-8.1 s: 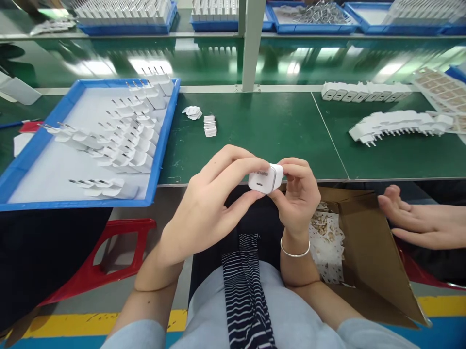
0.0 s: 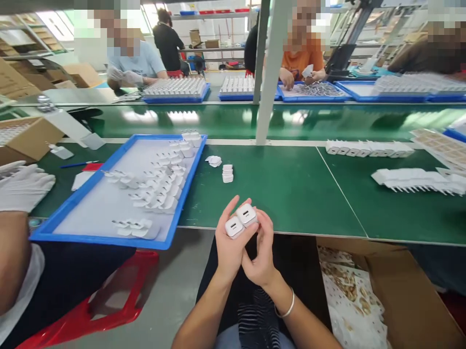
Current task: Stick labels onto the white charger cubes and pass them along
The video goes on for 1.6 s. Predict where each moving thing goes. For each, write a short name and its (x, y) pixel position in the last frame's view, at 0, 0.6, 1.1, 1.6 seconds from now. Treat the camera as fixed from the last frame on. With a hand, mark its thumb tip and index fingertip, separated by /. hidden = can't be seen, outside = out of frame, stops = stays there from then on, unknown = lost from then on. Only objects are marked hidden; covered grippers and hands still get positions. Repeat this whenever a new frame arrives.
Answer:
pair of white charger cubes: (240, 220) (196, 233) stops
left hand: (255, 223)/(238, 201) (209, 232)/(200, 217) (209, 232)/(203, 216) (210, 233)/(203, 216)
right hand: (242, 244)/(258, 216) (213, 166)/(214, 158) (211, 168)/(208, 157) (213, 167)/(210, 156)

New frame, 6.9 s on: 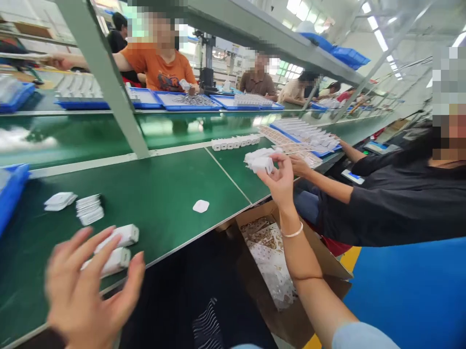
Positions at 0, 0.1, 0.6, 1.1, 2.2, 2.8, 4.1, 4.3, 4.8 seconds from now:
white charger cube: (262, 165) (243, 191) (203, 255) (199, 271) (199, 299) (202, 314) (197, 309) (194, 297) (181, 251)
small white square label: (269, 165) (252, 192) (212, 253) (196, 264) (193, 294) (192, 315) hidden hidden hidden
right hand: (257, 169)/(268, 157) (239, 198)/(249, 180) (202, 279)/(196, 242) (206, 261)/(173, 254) (206, 275)/(191, 297) (200, 302)/(179, 322) (186, 300)/(180, 306) (183, 286)/(174, 290) (178, 238)/(170, 231)

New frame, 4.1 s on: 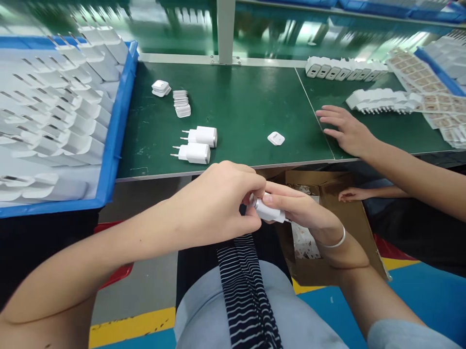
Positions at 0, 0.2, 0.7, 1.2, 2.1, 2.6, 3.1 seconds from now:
white charger cube: (269, 209) (264, 201) (257, 159) (262, 150) (354, 131) (365, 125) (369, 122)
small white square label: hidden hidden hidden (254, 142) (276, 119) (272, 117) (271, 115)
left hand: (247, 207)/(255, 213) (249, 193)/(257, 200) (246, 147)/(258, 147) (258, 131)/(262, 124) (286, 108)/(293, 107) (293, 100)/(296, 100) (295, 100)/(298, 103)
right hand: (262, 198)/(250, 200) (257, 188)/(243, 188) (261, 143)/(247, 136) (271, 146)/(265, 131) (351, 131)/(363, 129) (371, 118)/(377, 123) (369, 117)/(377, 122)

